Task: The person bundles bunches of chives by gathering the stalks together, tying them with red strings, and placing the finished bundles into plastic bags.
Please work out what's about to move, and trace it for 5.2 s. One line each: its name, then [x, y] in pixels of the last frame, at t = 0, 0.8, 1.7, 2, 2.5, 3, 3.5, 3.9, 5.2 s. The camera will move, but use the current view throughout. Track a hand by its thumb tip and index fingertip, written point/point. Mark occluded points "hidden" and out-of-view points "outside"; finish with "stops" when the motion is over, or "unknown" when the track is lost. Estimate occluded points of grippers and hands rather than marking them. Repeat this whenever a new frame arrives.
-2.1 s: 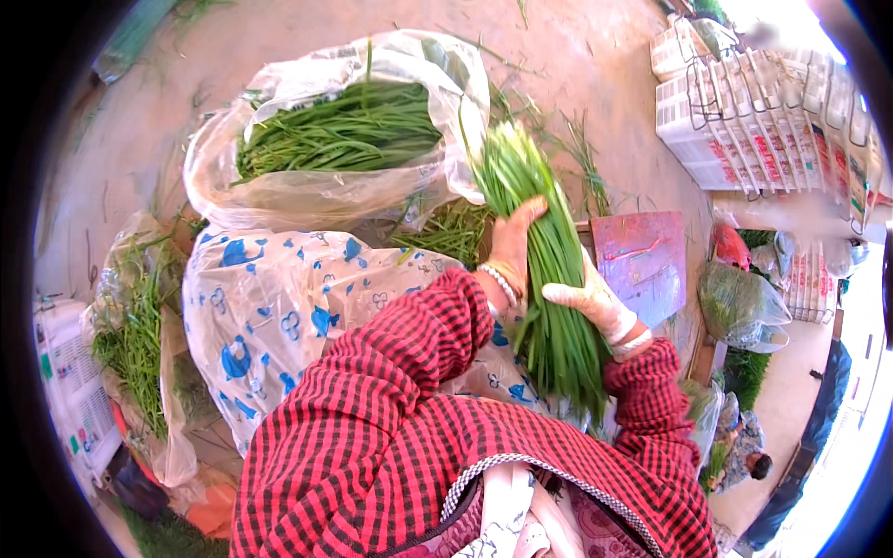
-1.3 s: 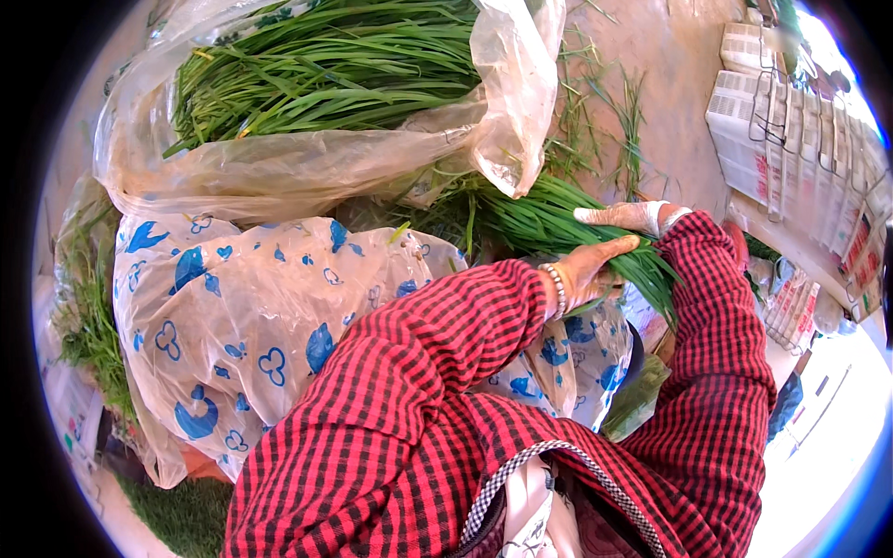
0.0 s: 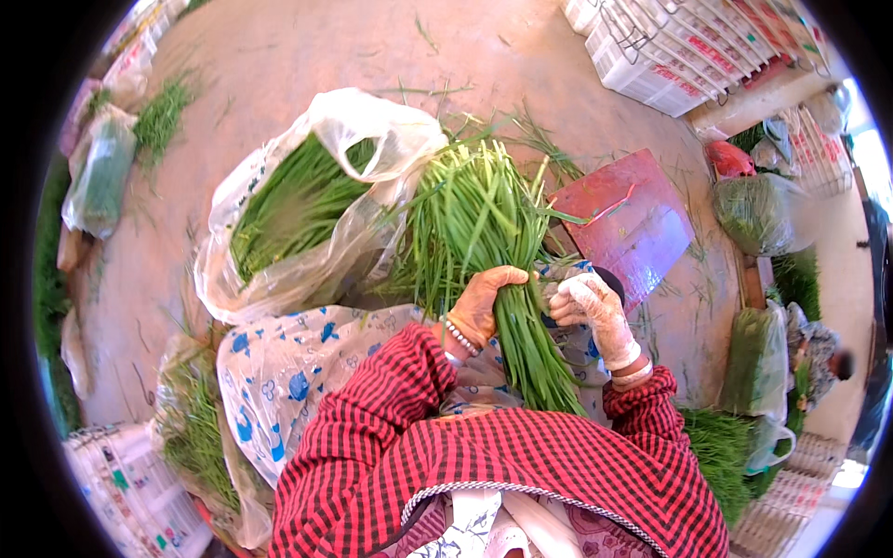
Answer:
bunch of green chives: [495, 258] [362, 281] [312, 344] [324, 334] [320, 330] [309, 345] [329, 346] [354, 361] [315, 338]
left hand: [520, 274]/[533, 277] [347, 422]/[353, 381] [340, 443]/[351, 449] [349, 447]/[349, 432] [328, 433]/[342, 443] [332, 451]/[326, 427] [340, 441]/[326, 403] [343, 422]/[307, 376] [252, 395]/[250, 339]
right hand: [573, 291]/[561, 287] [452, 150]/[434, 140] [448, 245]/[448, 180] [379, 237]/[383, 223] [430, 270]/[413, 230] [546, 144]/[528, 150] [348, 313]/[330, 184] [324, 323]/[324, 306] [435, 233]/[429, 191]

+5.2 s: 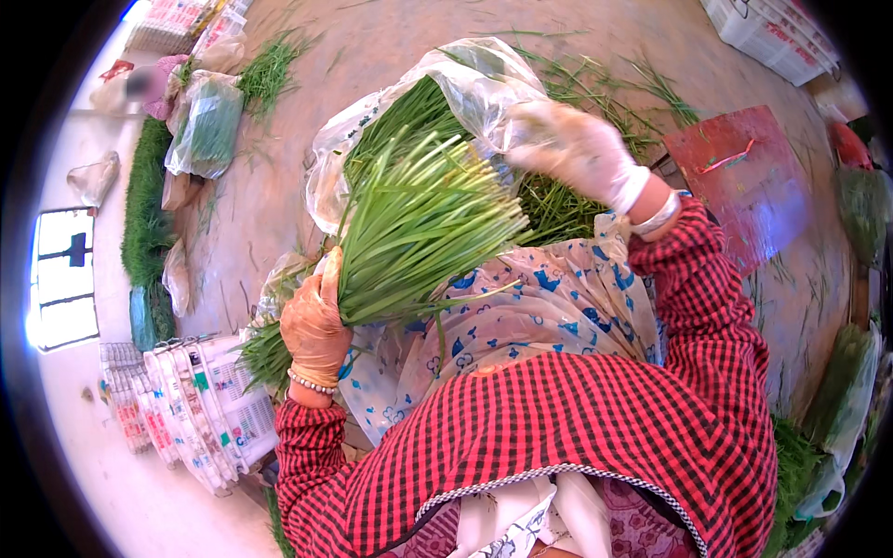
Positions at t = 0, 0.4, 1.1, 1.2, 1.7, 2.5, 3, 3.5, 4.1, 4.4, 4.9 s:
bunch of green chives: [402, 251] [407, 262] [418, 270] [419, 270] [413, 266] [407, 238] [409, 243] [420, 236] [450, 255] [451, 265] [441, 247]
left hand: [335, 299]/[337, 246] [346, 306]/[338, 261] [350, 307]/[348, 268] [351, 305]/[351, 266] [354, 306]/[340, 264] [413, 329]/[416, 316] [412, 345]/[419, 316] [414, 350]/[414, 322] [419, 356]/[422, 326] [418, 359]/[422, 329] [409, 352]/[413, 335]
right hand: [520, 156]/[516, 117] [509, 133]/[499, 150] [554, 184]/[556, 174] [570, 171]/[575, 164] [566, 205]/[578, 201] [480, 152]/[490, 129] [563, 127]/[573, 116] [534, 138]/[531, 132] [503, 176]/[501, 165] [579, 95]/[589, 76] [556, 109]/[558, 98]

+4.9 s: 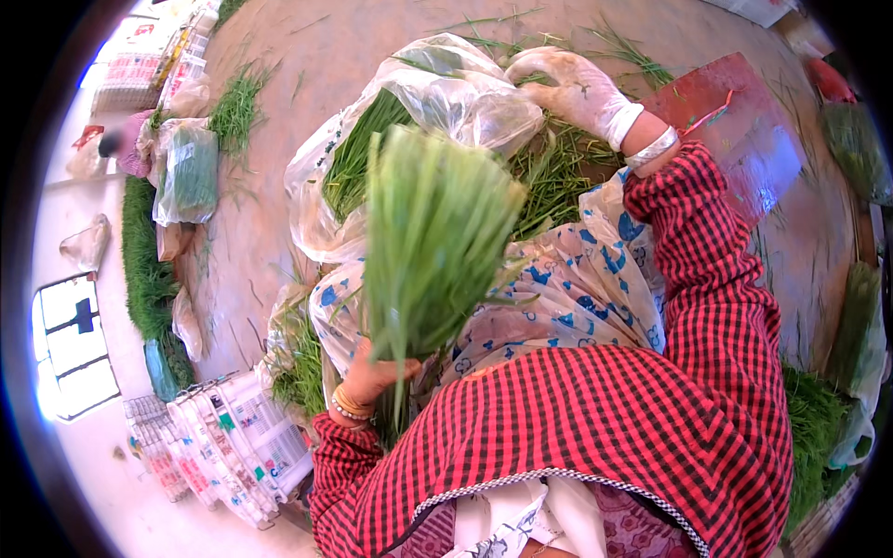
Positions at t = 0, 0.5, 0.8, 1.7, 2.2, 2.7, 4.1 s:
bunch of green chives: [426, 258] [365, 223] [462, 145] [452, 187] [467, 241] [465, 252] [484, 255]
left hand: [412, 366]/[415, 348] [396, 302]/[398, 285] [464, 226]/[399, 172] [380, 179]/[399, 142] [364, 197]/[397, 148] [367, 208]/[398, 143] [396, 177]/[413, 139]
right hand: [511, 100]/[512, 88] [448, 215]/[417, 208] [446, 172]/[418, 153] [487, 259]/[497, 152] [453, 271]/[462, 162] [448, 250]/[456, 198] [399, 166]/[388, 125]

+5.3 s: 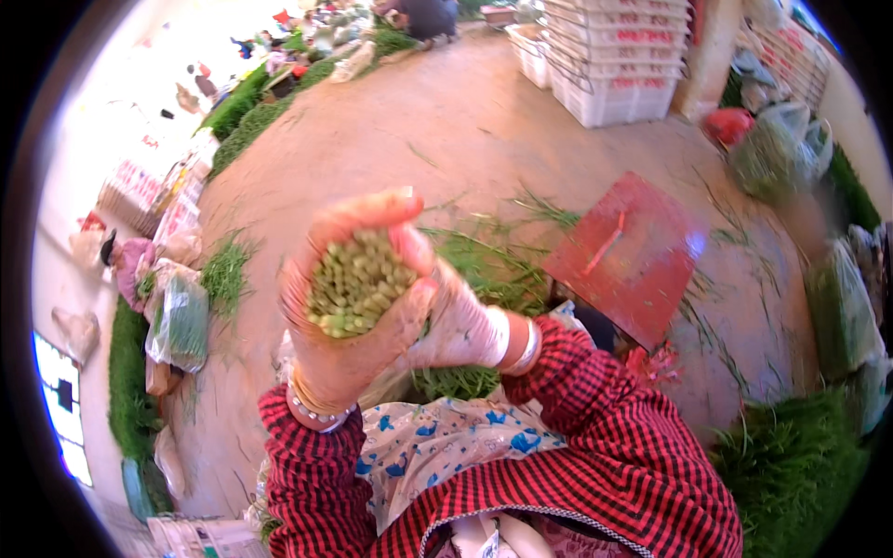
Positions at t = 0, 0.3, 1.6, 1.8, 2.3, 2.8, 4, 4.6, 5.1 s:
bunch of green chives: [366, 286] [636, 133] [524, 254] stops
bunch of green chives: hidden hidden hidden hidden hidden [341, 351] [357, 364] [352, 323] [351, 366]
large translucent white plastic bag of chives: [340, 338] [340, 338] [356, 343] [357, 355] [355, 358] [336, 361] [341, 364] [365, 363] [374, 346]
left hand: [423, 284]/[388, 201] [599, 112]/[619, 83] [359, 407]/[341, 394] [376, 433]/[367, 431] [311, 383]/[289, 379] [308, 379]/[286, 375] [306, 374]/[273, 372] [305, 378]/[309, 368] [315, 366]/[320, 351]
right hand: [379, 365]/[381, 224] [618, 174]/[635, 81] [454, 293]/[439, 272] [382, 358]/[366, 341] [339, 383]/[343, 375] [344, 350]/[337, 338] [353, 364]/[341, 355] [362, 329]/[350, 310] [360, 371]/[340, 353]

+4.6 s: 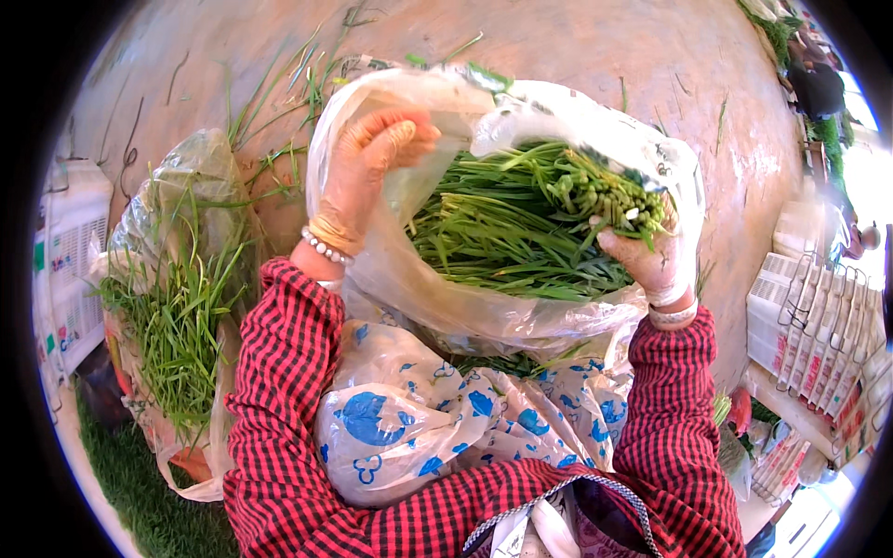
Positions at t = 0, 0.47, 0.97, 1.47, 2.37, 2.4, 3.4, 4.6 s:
bunch of green chives: [586, 193] [503, 213] [713, 305] [769, 495] [626, 418] [624, 418] [717, 421] [631, 462]
large translucent white plastic bag of chives: [502, 216] [529, 209] stops
left hand: [409, 126]/[421, 112] [465, 147]/[486, 131] [808, 464]/[854, 418] [749, 536]/[823, 463] [625, 385]/[636, 410] [629, 389]/[638, 413] [637, 452]/[657, 430] [556, 539]/[559, 505]
right hand: [598, 230]/[604, 181] [494, 223]/[492, 163] [723, 361]/[738, 313] [788, 502]/[813, 471] [617, 406]/[613, 420] [615, 416]/[614, 422] [746, 435]/[754, 398] [742, 335]/[725, 324]

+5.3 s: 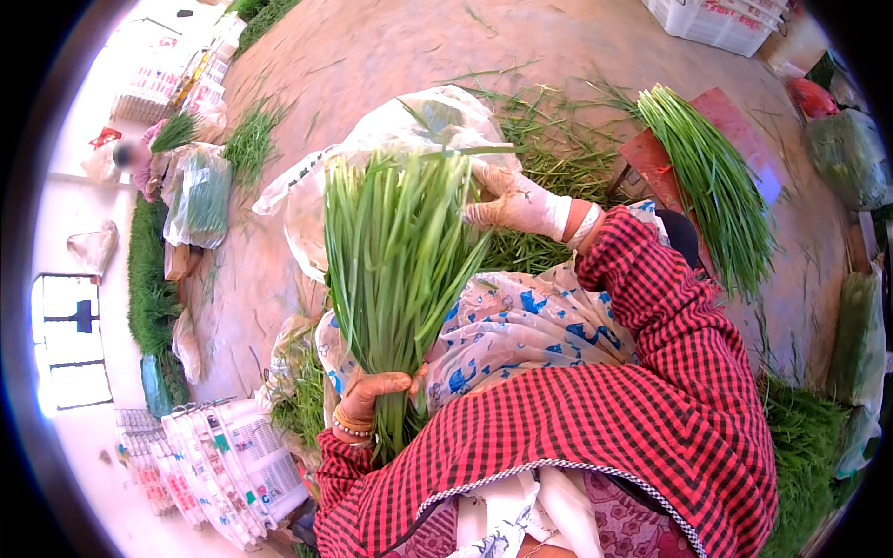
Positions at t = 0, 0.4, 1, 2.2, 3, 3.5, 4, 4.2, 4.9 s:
bunch of green chives: [395, 272] [398, 289] [406, 283] [419, 293] [408, 287] [400, 300] [412, 323] [420, 331] [416, 333]
left hand: [402, 381]/[415, 358] [402, 389]/[403, 364] [422, 377]/[414, 345] [418, 390]/[416, 354] [402, 368]/[393, 337] [348, 352]/[348, 302] [357, 356]/[358, 320] [359, 358]/[361, 328] [353, 357]/[355, 331]
right hand: [466, 209]/[454, 169] [537, 112]/[537, 119] [457, 232]/[456, 219] [539, 161]/[546, 149] [469, 234]/[462, 186] [489, 222]/[472, 165] [473, 254]/[479, 251] [542, 212]/[542, 217] [505, 288]/[498, 278]

